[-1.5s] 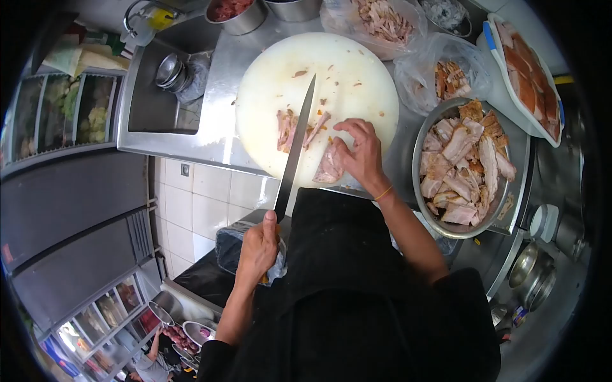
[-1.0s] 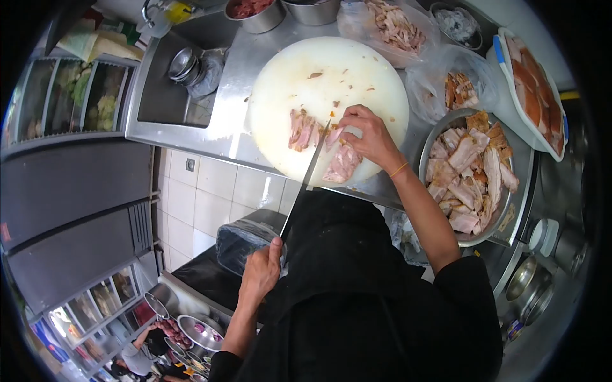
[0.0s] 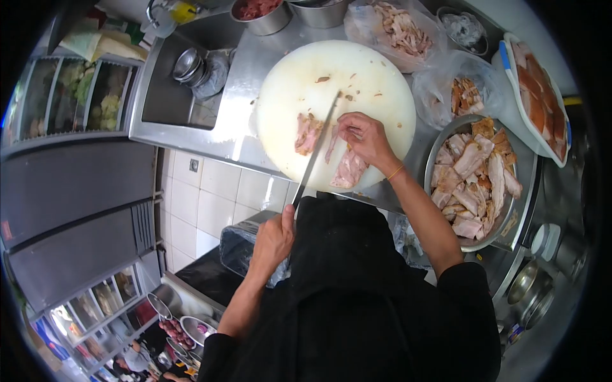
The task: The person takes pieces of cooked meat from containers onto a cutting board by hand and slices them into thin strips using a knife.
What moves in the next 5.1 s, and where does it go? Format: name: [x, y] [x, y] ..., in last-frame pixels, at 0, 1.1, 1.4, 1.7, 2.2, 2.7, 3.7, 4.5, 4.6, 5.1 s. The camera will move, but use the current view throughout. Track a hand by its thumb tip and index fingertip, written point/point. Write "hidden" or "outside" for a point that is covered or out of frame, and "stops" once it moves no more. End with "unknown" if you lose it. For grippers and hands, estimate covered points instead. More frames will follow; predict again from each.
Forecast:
long knife with yellow handle: [305, 180] [316, 209] [328, 187] [317, 179] [294, 187] [304, 197] [314, 184] [308, 176] [308, 181] [322, 196]
pale pink piece of cooked pork: [350, 169] [354, 160] [354, 162] [354, 165] [352, 166] [352, 166] [352, 166] [352, 166] [351, 166] [360, 158]
left hand: [289, 203]/[287, 225] [291, 251]/[281, 269] [311, 218]/[303, 240] [295, 213]/[292, 240] [276, 223]/[284, 260] [286, 233]/[284, 254] [290, 219]/[287, 241] [289, 209]/[287, 231] [288, 215]/[285, 237] [298, 232]/[291, 250]
right hand: [343, 135]/[342, 130] [353, 162]/[358, 147] [351, 162]/[355, 150] [360, 151]/[364, 140] [345, 145]/[339, 136] [352, 141]/[345, 130] [345, 145]/[348, 137] [353, 143]/[354, 132] [350, 167]/[346, 153] [367, 158]/[370, 144]

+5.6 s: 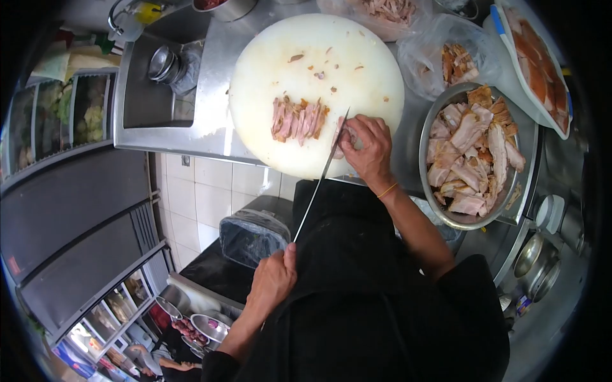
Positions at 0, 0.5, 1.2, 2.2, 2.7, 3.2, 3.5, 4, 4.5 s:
long knife with yellow handle: [312, 201] [310, 176] [306, 181] [306, 182] [306, 167] [311, 185] [312, 206] [316, 174] [311, 181]
left hand: [291, 244]/[285, 262] [284, 217]/[287, 249] [287, 223]/[287, 242] [287, 226]/[288, 247] [290, 201]/[286, 222] [291, 230]/[287, 247] [289, 252]/[285, 269] [294, 217]/[293, 241] [290, 225]/[289, 243]
right hand: [348, 133]/[349, 125] [355, 125]/[357, 115] [339, 114]/[337, 106] [339, 123]/[339, 119] [340, 116]/[339, 112] [350, 145]/[351, 133] [348, 144]/[350, 133] [356, 145]/[361, 141] [346, 120]/[344, 111]

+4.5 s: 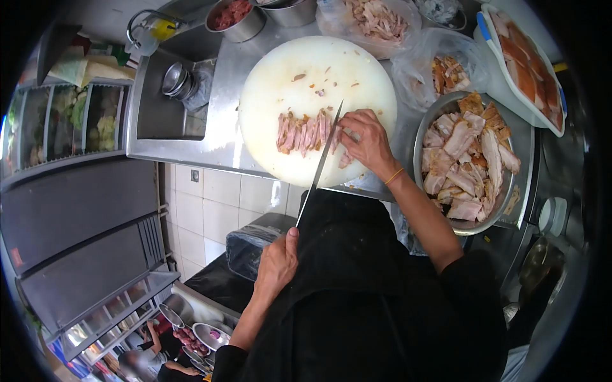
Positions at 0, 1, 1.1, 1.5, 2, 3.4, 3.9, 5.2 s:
long knife with yellow handle: [313, 189] [321, 188] [320, 195] [324, 195] [321, 195] [272, 186] [264, 188] [349, 41]
bunch of thin pork strips: [304, 132] [304, 132] [304, 132] [304, 132] [304, 132] [311, 125] [292, 131] [385, 20]
left hand: [292, 228]/[291, 247] [299, 230]/[294, 249] [297, 237]/[293, 256] [305, 233]/[299, 250] [305, 232]/[298, 251] [256, 208]/[264, 238] [244, 204]/[247, 235] [333, 45]/[328, 80]
right hand: [343, 133]/[342, 125] [352, 150]/[352, 143] [352, 150]/[352, 144] [353, 150]/[353, 141] [353, 145]/[353, 140] [330, 114]/[318, 96] [276, 137]/[293, 111] [395, 14]/[393, 8]

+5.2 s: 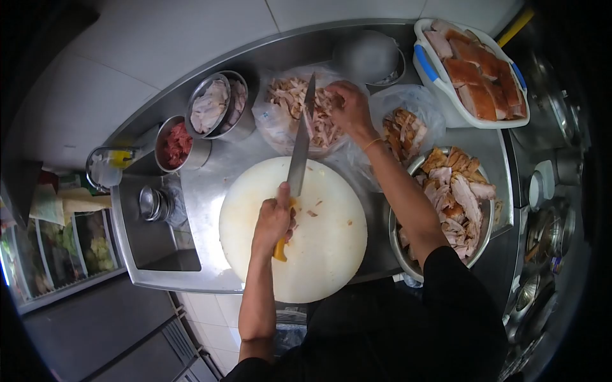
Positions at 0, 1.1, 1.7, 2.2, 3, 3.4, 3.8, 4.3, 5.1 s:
long knife with yellow handle: [297, 167] [220, 238] [226, 290] [240, 290] [279, 296] [287, 295] [278, 310] [287, 310] [303, 312]
cooked pork piece with browned skin: hidden hidden hidden [456, 267] [448, 263] [441, 263] [321, 256] [309, 271] [306, 280]
small pork scraps: [314, 208] [314, 208] [301, 228] [323, 137] hidden hidden hidden hidden hidden
left hand: [284, 181]/[292, 217] [215, 270]/[241, 289] [226, 313]/[252, 324] [234, 312]/[254, 324] [268, 313]/[281, 324] [278, 317]/[294, 328] [275, 334]/[295, 344] [288, 341]/[295, 348] [302, 345]/[303, 353]
right hand: [332, 98]/[328, 92] [290, 207]/[280, 184] [309, 231]/[305, 229] [322, 141]/[320, 131] [447, 260]/[457, 253] [445, 260]/[452, 256] [341, 269]/[346, 249] [317, 271]/[307, 256] [307, 274]/[307, 270]

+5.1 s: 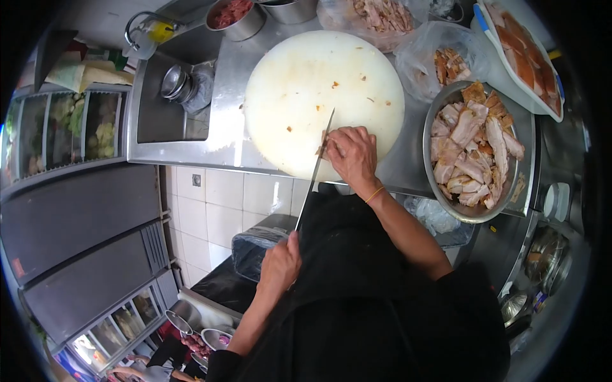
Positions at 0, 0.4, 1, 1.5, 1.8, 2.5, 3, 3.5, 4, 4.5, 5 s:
long knife with yellow handle: [309, 194] [312, 190] [313, 179] [321, 168] [321, 177] [323, 167] [323, 189] [326, 191] [330, 163] [330, 184] [336, 173]
cooked pork piece with browned skin: [329, 146] [335, 147] [334, 148] [336, 149] [340, 150] [342, 150] [342, 149] [346, 150] [346, 151] [347, 152] [352, 154]
left hand: [295, 234]/[291, 252] [294, 233]/[292, 252] [299, 220]/[296, 240] [311, 209]/[303, 226] [306, 221]/[302, 242] [310, 211]/[306, 231] [310, 231]/[306, 249] [311, 237]/[305, 258] [318, 207]/[312, 226] [318, 225]/[313, 243] [319, 217]/[311, 238]
right hand: [331, 143]/[332, 138] [335, 144]/[336, 137] [338, 145]/[339, 138] [337, 141]/[339, 138] [341, 146]/[344, 139] [344, 146]/[346, 141] [340, 144]/[342, 142] [344, 150]/[347, 143] [347, 147]/[349, 141] [346, 149]/[348, 143] [349, 151]/[353, 143]

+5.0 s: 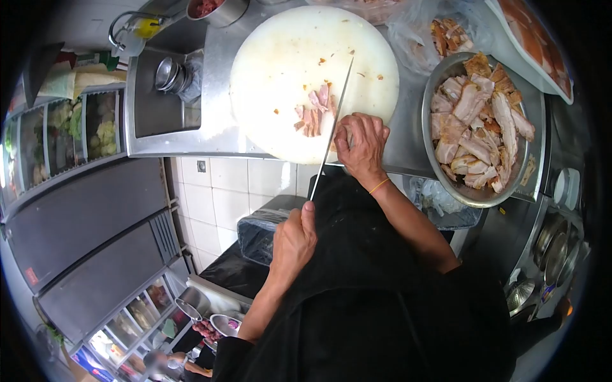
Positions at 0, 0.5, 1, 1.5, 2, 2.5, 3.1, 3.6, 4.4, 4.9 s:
long knife with yellow handle: [326, 156] [330, 142] [320, 152] [313, 191] [325, 152] [330, 152] [321, 185] [333, 151] [327, 170] [289, 135]
left hand: [308, 203]/[303, 225] [315, 183]/[311, 204] [304, 200]/[301, 220] [293, 240]/[291, 258] [308, 197]/[305, 219] [317, 192]/[312, 213] [304, 232]/[299, 252] [315, 195]/[311, 217] [313, 211]/[309, 231] [273, 179]/[278, 202]
right hand: [340, 131]/[343, 122] [342, 129]/[343, 122] [343, 122]/[345, 116] [343, 121]/[344, 117] [345, 127]/[346, 119] [345, 128]/[345, 121] [348, 131]/[347, 123] [348, 133]/[350, 124] [348, 130]/[348, 125] [345, 116]/[348, 94]

